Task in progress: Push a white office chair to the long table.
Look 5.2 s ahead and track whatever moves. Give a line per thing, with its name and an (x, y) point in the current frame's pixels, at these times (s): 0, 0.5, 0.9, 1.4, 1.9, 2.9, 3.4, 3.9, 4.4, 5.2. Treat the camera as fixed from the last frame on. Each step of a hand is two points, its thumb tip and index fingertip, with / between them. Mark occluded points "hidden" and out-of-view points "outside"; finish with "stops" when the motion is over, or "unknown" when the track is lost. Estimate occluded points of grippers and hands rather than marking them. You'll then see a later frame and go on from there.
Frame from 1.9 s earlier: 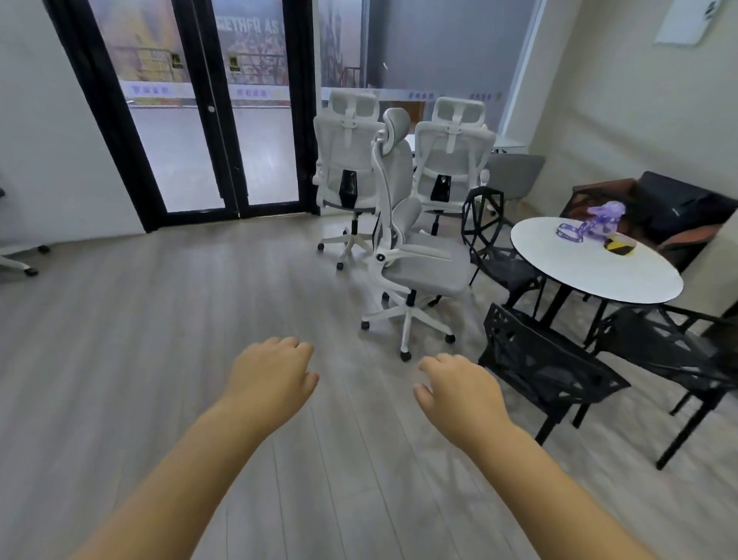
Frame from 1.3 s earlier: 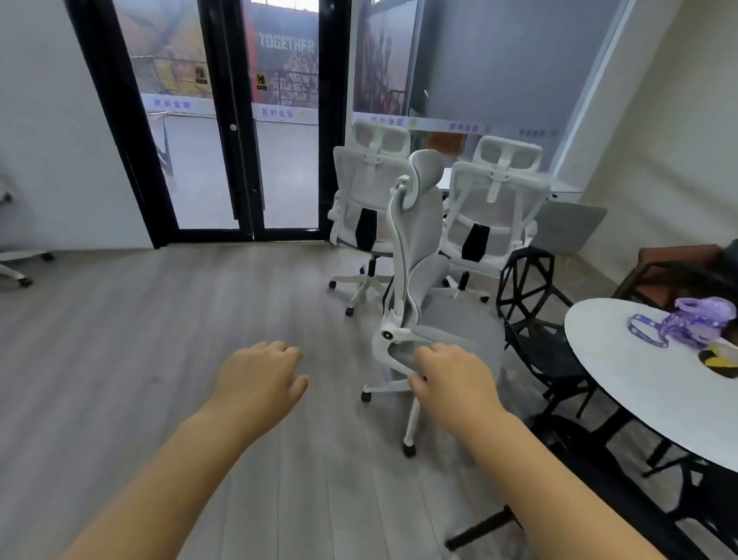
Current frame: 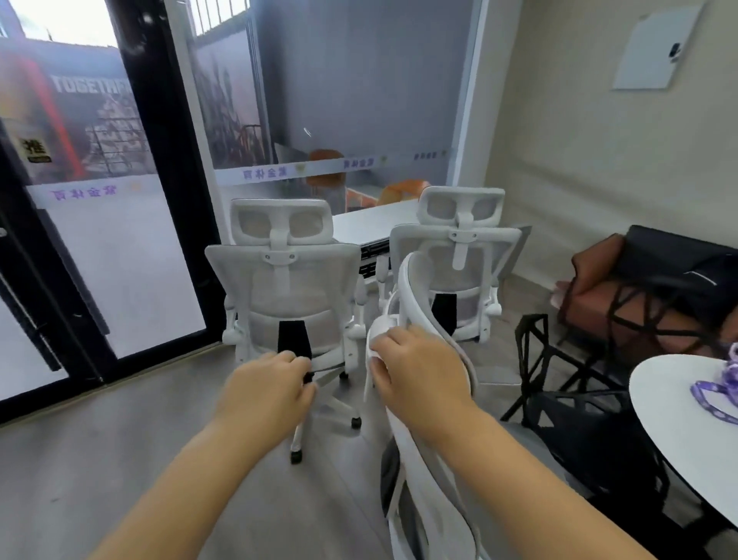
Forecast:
white mesh office chair: (436, 450) (436, 450) (452, 460) (439, 491) (364, 524) outside outside outside hidden hidden
left hand: (307, 388)/(301, 384) (385, 297)/(391, 290) (368, 328)/(377, 324) (315, 361)/(329, 351) (211, 354)/(246, 355) (106, 396)/(128, 398) (14, 548)/outside outside unknown
right hand: (382, 356)/(388, 368) (399, 292)/(404, 295) (396, 316)/(418, 300) (356, 353)/(373, 337) (211, 353)/(232, 348) outside outside unknown

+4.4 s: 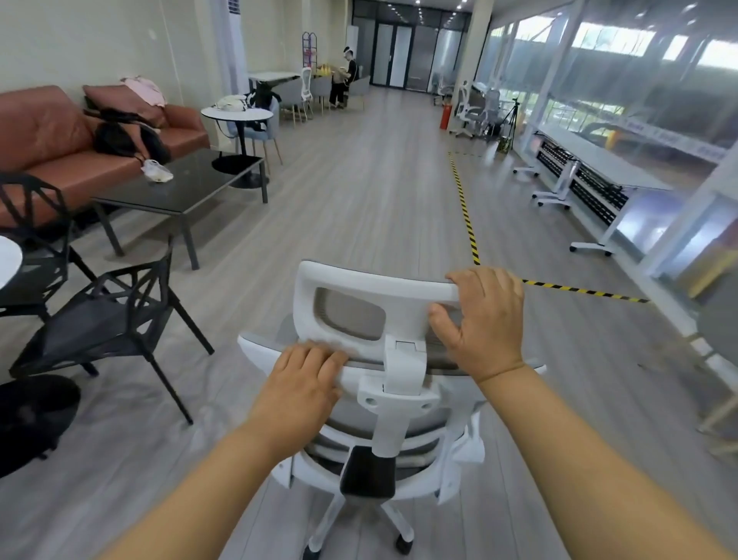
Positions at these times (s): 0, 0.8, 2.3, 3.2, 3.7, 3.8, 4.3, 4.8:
white mesh office chair: (383, 413) (408, 265) (443, 168) (466, 146) (477, 137) (479, 136) (493, 131) (499, 127)
left hand: (339, 390)/(340, 358) (385, 248)/(392, 229) (434, 153)/(437, 150) (460, 134)/(460, 133) (471, 126)/(472, 125) (474, 125)/(475, 124) (487, 120)/(487, 120) (496, 117)/(496, 116)
right hand: (435, 296)/(451, 283) (446, 188)/(460, 187) (465, 127)/(472, 126) (482, 115)/(488, 114) (492, 109)/(497, 109) (494, 109)/(499, 108) (506, 107)/(510, 106) (513, 105)/(517, 103)

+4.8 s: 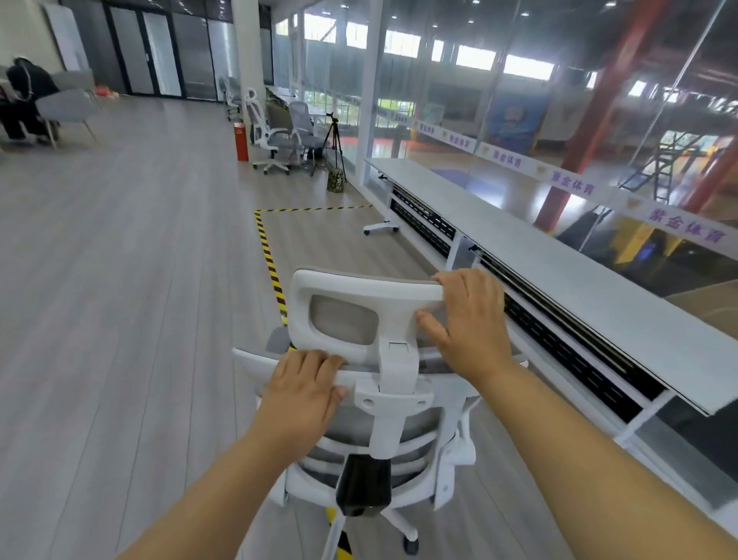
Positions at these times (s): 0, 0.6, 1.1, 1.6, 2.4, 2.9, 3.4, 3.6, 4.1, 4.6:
white mesh office chair: (375, 416) (364, 251) (380, 203) (374, 174) (366, 153) (357, 142) (345, 135) (345, 134) (348, 128) (347, 128)
left hand: (340, 385)/(337, 364) (345, 242)/(342, 237) (361, 201)/(358, 198) (362, 174)/(359, 173) (355, 147)/(353, 146) (350, 136)/(347, 136) (341, 129)/(340, 128) (340, 128)/(338, 128) stops
right hand: (423, 309)/(439, 285) (389, 196)/(400, 188) (393, 165)/(399, 160) (386, 145)/(389, 140) (378, 152)/(379, 146) (369, 141)/(371, 136) (360, 134)/(362, 130) (358, 136)/(359, 125) stops

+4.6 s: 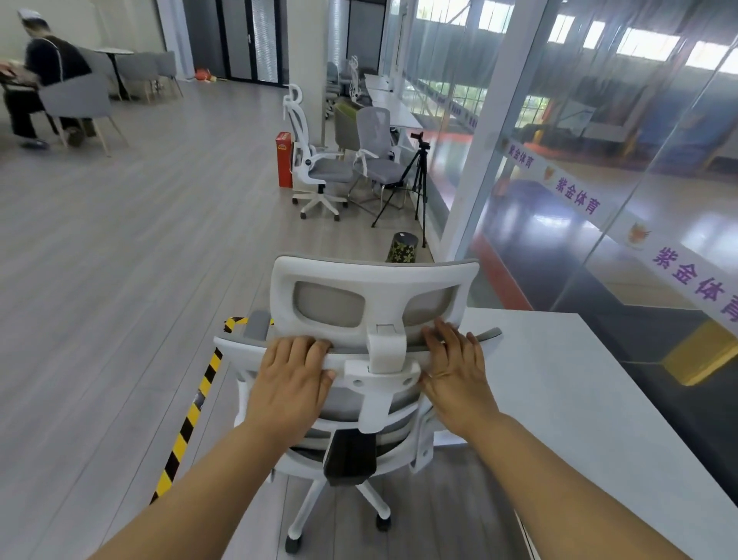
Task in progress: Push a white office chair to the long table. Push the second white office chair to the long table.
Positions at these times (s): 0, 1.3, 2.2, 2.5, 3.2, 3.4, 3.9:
white mesh office chair: (357, 395) (339, 425) hidden hidden hidden hidden hidden
left hand: (330, 369)/(321, 354) (284, 393)/(284, 379) unknown
right hand: (416, 374)/(426, 329) (350, 367)/(341, 365) unknown

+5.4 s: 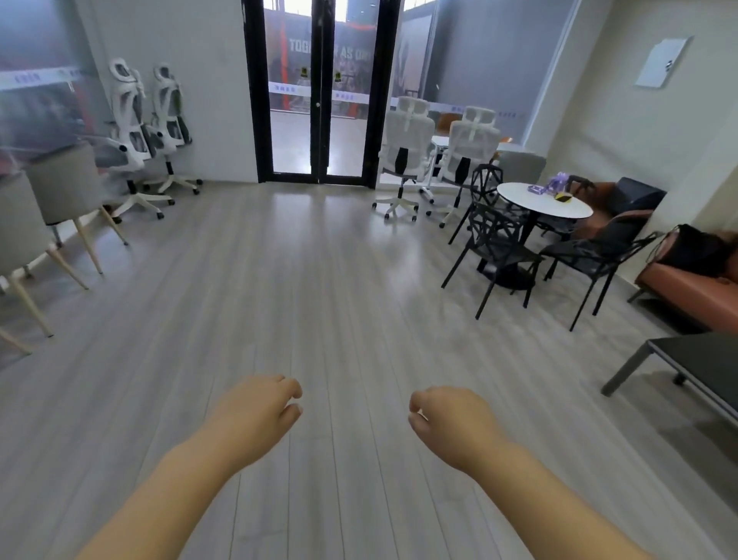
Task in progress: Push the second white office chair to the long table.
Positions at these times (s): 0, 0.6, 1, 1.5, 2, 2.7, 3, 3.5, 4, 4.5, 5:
left hand: (304, 393)/(307, 382) (372, 228)/(372, 229) (375, 191)/(374, 192) (379, 149)/(380, 150) (394, 138)/(393, 140) (382, 121)/(381, 123) (384, 122)/(384, 123) (386, 113)/(386, 115) (386, 108)/(387, 110) (392, 112)/(396, 109) (392, 117)/(394, 113)
right hand: (410, 405)/(417, 407) (422, 240)/(423, 246) (413, 200)/(414, 206) (408, 161)/(410, 165) (420, 149)/(421, 152) (404, 129)/(405, 133) (404, 127)/(405, 130) (407, 118)/(408, 121) (405, 111)/(406, 113) stops

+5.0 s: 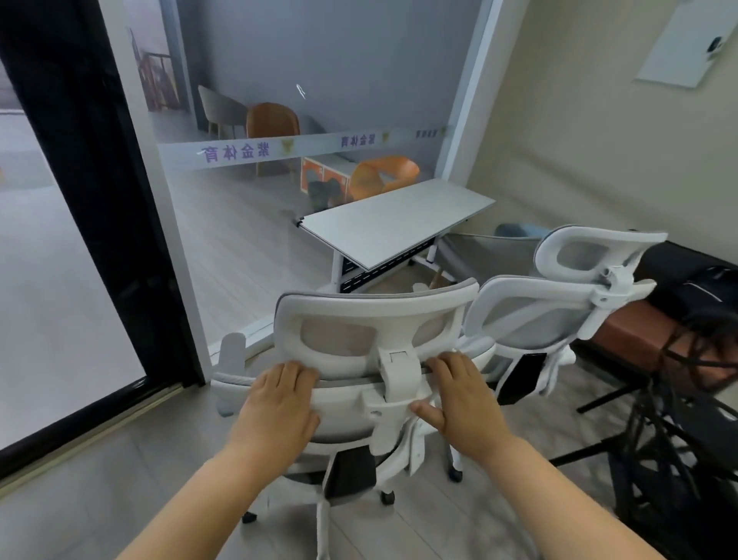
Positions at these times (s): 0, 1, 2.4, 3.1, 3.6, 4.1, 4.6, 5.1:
white mesh office chair: (357, 410) outside hidden hidden hidden hidden hidden hidden
left hand: (309, 434)/(311, 393) outside unknown
right hand: (408, 394)/(428, 373) outside unknown

